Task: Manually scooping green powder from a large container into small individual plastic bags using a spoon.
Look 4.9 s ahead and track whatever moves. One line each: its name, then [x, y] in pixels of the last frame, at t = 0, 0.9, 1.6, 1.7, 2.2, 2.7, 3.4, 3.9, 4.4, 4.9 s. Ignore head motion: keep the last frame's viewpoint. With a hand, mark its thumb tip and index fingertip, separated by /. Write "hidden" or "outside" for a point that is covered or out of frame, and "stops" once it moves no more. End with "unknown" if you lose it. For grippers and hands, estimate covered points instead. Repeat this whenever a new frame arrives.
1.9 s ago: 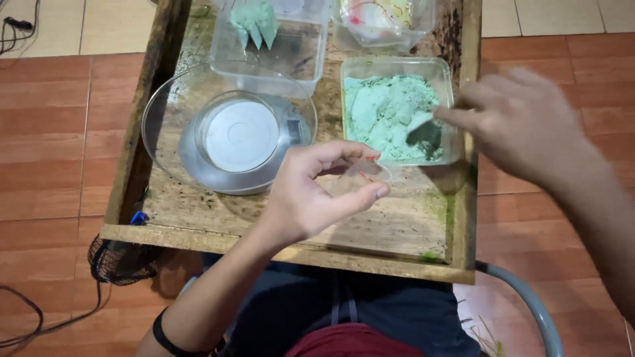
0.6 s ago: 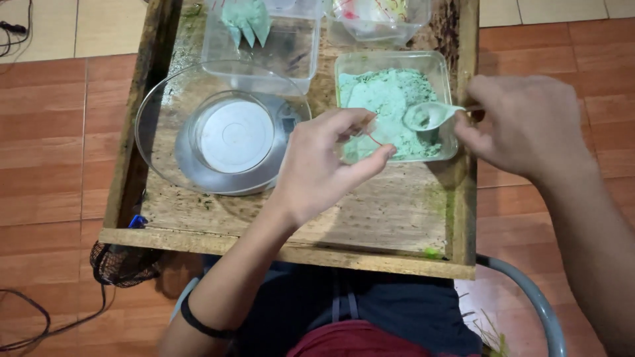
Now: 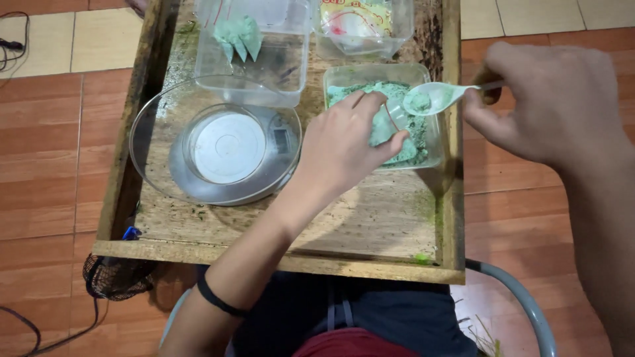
white plastic spoon: [460, 90] [439, 113] [424, 120] [431, 114] [421, 102] [406, 107] [432, 124] [417, 137] [408, 129] [425, 113]
small clear zip bag with red seal: [387, 121] [366, 103] [362, 121] [362, 122] [376, 124] [372, 121] [355, 100] [357, 111] [345, 108] [342, 108]
left hand: [404, 133]/[382, 106] [394, 104]/[379, 75] [387, 118]/[371, 92] [388, 123]/[375, 98] [398, 134]/[375, 97] [391, 132]/[372, 94] [375, 97]/[350, 51] [380, 109]/[348, 66] [366, 106]/[334, 63] [365, 108]/[330, 64]
right hand: [469, 92]/[490, 94] [449, 117]/[469, 117] [431, 124]/[440, 122] [437, 121]/[451, 116] [432, 102]/[450, 100] [419, 103]/[439, 111] [438, 131]/[455, 129] [423, 142]/[433, 144] [412, 131]/[425, 131] [375, 153]/[387, 146]

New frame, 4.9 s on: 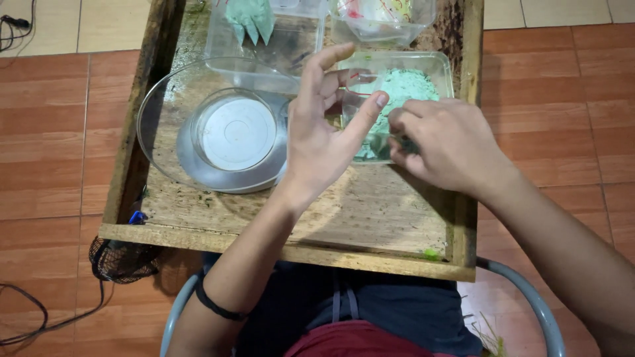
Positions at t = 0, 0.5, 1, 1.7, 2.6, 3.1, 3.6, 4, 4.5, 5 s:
white plastic spoon: [443, 105] [463, 86] [445, 81] [465, 74] [407, 101] [425, 97] [420, 107] [415, 115] [459, 74] [463, 65]
small clear zip bag with red seal: [359, 96] [382, 109] [395, 109] [383, 98] [371, 95] [365, 97] [364, 96] [369, 102] [392, 110] [384, 103]
left hand: [384, 97]/[349, 48] [407, 111]/[381, 54] [412, 120]/[392, 56] [408, 104]/[379, 47] [391, 99]/[362, 48] [386, 102]/[356, 51] [385, 102]/[354, 48] [393, 109]/[363, 50] [411, 119]/[388, 54] [405, 109]/[379, 55]
right hand: [388, 145]/[401, 138] [470, 90]/[483, 95] [452, 86]/[480, 83] [471, 79]/[493, 76] [409, 105]/[420, 105] [429, 100]/[440, 100] [399, 133]/[408, 126] [416, 118]/[428, 120] [466, 78]/[496, 75] [469, 67]/[502, 65]

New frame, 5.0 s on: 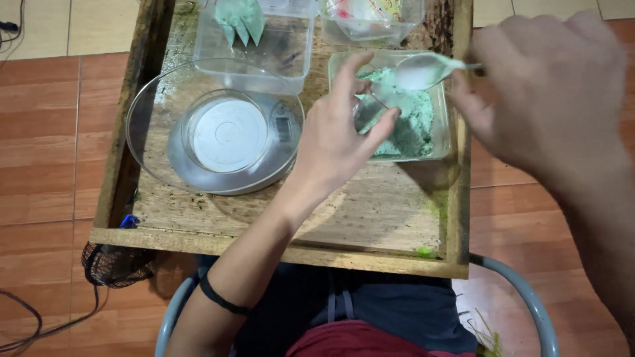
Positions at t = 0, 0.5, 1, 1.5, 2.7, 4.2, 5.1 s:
white plastic spoon: [452, 64] [453, 99] [437, 125] [429, 130] [459, 96] [460, 70] [391, 124]
small clear zip bag with red seal: [375, 103] [360, 98] [354, 97] [366, 117] [374, 117] [375, 120] [356, 110]
left hand: [395, 109]/[369, 55] [386, 97]/[353, 45] [373, 96]/[349, 47] [389, 128]/[365, 70] [390, 132]/[378, 97] [393, 131]/[379, 96] [376, 115]/[358, 82]
right hand: [458, 66]/[490, 65] [466, 106]/[482, 100] [443, 118]/[462, 124] [435, 136]/[459, 130] [465, 96]/[486, 90] [467, 70]/[489, 63] [391, 133]/[399, 122]

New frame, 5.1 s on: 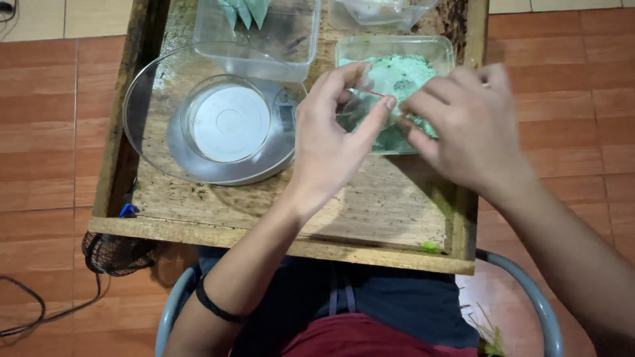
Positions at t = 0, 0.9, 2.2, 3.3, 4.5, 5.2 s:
white plastic spoon: [401, 112] [475, 57] [452, 103] [478, 74] [489, 49] [480, 16]
small clear zip bag with red seal: [365, 96] [377, 100] [384, 91] [373, 74] [386, 89] [386, 93]
left hand: [386, 102]/[368, 66] [400, 109]/[381, 71] [401, 107]/[385, 66] [390, 88]/[371, 47] [400, 104]/[381, 59] [408, 91]/[378, 38]
right hand: [400, 121]/[409, 110] [480, 58]/[494, 64] [452, 110]/[462, 104] [485, 77]/[503, 74] [498, 56]/[516, 54] [484, 20]/[520, 21]

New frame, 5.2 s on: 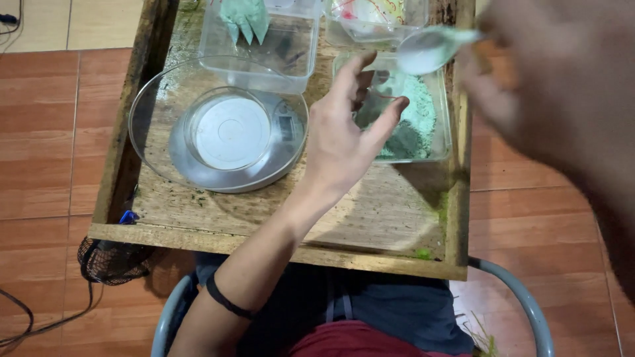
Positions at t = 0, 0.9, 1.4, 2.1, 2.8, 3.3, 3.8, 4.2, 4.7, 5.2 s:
white plastic spoon: [460, 38] [433, 108] [442, 110] stops
small clear zip bag with red seal: [379, 105] [378, 89] [389, 109] [390, 105] [378, 125] [379, 118] [397, 115] [401, 112] [376, 112] [374, 96]
left hand: [399, 103]/[371, 55] [405, 81]/[367, 34] [397, 142]/[383, 125] [393, 135]/[375, 149] [384, 135]/[377, 136] [365, 113]/[362, 118] [386, 147]/[367, 139] [394, 149]/[374, 139] [373, 134]/[364, 112] [365, 106]/[363, 88]
right hand: [466, 40]/[498, 42] [422, 119]/[434, 86] [389, 117]/[395, 116] [397, 113]/[409, 99] [386, 120]/[393, 125] [373, 156]/[392, 127] [386, 146]/[410, 113] [393, 140]/[415, 116] [385, 116]/[394, 88] [394, 90]/[394, 70]

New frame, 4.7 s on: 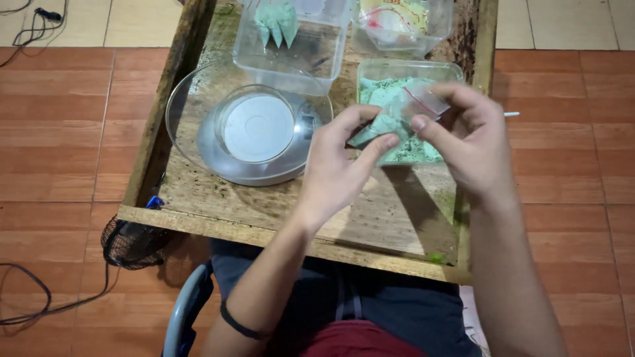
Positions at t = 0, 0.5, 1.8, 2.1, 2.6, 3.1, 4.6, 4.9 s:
small clear zip bag with red seal: [399, 115] [396, 101] [399, 100] [396, 101] [393, 102] [394, 112] [428, 119] [406, 115]
left hand: [395, 136]/[387, 115] [388, 110]/[386, 92] [389, 107]/[391, 93] [388, 107]/[390, 91] [382, 108]/[384, 94] [402, 147]/[397, 113] [444, 162]/[432, 100] [412, 92]/[408, 86]
right hand: [406, 120]/[417, 94] [416, 96]/[417, 78] [418, 99]/[417, 81] [414, 99]/[413, 99] [416, 99]/[413, 98] [402, 72]/[396, 72] [471, 83]/[461, 88] [416, 93]/[424, 82]

